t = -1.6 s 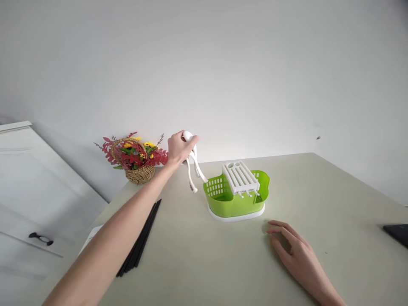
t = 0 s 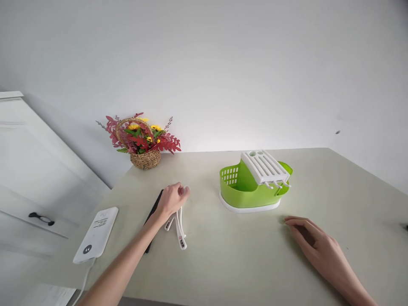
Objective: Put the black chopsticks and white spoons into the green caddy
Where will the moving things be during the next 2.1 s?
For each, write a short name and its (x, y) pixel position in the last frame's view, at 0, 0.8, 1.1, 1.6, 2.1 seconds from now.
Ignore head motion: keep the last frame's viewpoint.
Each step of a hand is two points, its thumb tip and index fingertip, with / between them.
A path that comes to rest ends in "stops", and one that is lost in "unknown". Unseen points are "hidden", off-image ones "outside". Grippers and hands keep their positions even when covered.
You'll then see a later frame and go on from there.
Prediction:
bunch of white spoons: (178, 220) (178, 207) stops
green caddy with white rack: (254, 184) (254, 184) (254, 181) (210, 166) (184, 164)
left hand: (189, 188)/(184, 195) (181, 175)/(180, 175) (282, 160)/(269, 148) (224, 146)/(222, 139) (184, 145)/(187, 138)

